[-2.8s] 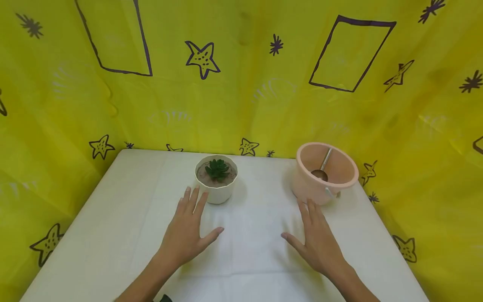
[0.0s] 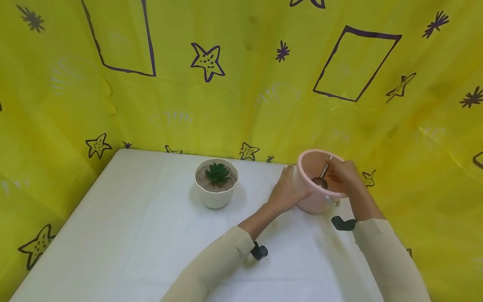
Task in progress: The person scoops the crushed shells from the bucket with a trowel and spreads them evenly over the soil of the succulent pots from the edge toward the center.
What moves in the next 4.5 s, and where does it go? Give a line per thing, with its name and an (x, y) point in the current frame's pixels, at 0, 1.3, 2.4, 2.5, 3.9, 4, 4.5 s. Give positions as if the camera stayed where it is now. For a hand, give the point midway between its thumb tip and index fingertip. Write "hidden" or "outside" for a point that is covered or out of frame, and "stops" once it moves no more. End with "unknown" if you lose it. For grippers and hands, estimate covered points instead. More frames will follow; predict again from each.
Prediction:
right hand: (332, 163) (341, 147) (342, 156) (342, 158) (340, 158) (340, 158) (337, 161)

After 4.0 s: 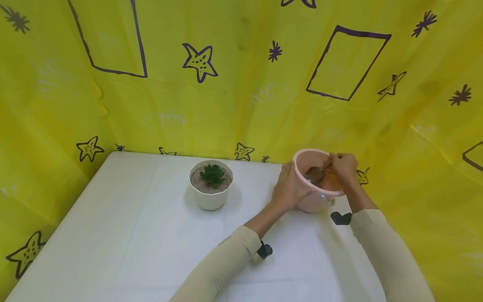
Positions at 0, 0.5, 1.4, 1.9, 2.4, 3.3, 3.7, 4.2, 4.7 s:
right hand: (334, 157) (331, 160) (318, 163) (319, 168) (319, 169) (326, 167) (326, 166) (330, 162) (336, 158)

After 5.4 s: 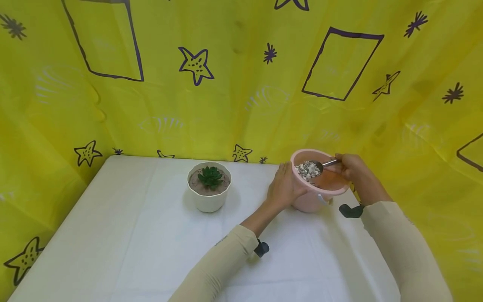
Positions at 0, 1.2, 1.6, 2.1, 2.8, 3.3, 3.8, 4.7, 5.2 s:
metal scoop trowel: (314, 169) (317, 162) (322, 159) (329, 158) (328, 160) (325, 156) (310, 151) (286, 148) (273, 151)
left hand: (305, 174) (305, 174) (304, 175) (304, 175) (307, 174) (307, 174) (293, 177) (265, 176) (238, 173)
right hand: (337, 157) (344, 155) (348, 156) (353, 158) (356, 159) (352, 155) (335, 148) (309, 141) (294, 142)

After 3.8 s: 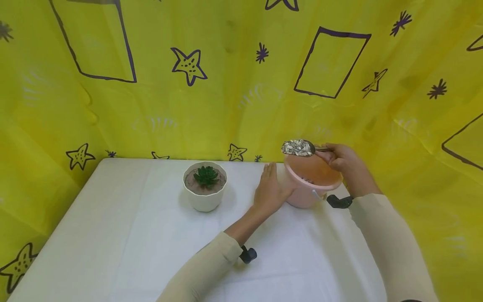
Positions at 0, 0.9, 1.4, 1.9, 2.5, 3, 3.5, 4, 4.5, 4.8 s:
metal scoop trowel: (303, 148) (280, 146) (267, 149) (255, 152) (244, 157) (239, 160) stops
left hand: (288, 174) (260, 174) (233, 172) (209, 177) (203, 184) unknown
right hand: (327, 145) (302, 139) (288, 140) (277, 143) (267, 144) (261, 146) stops

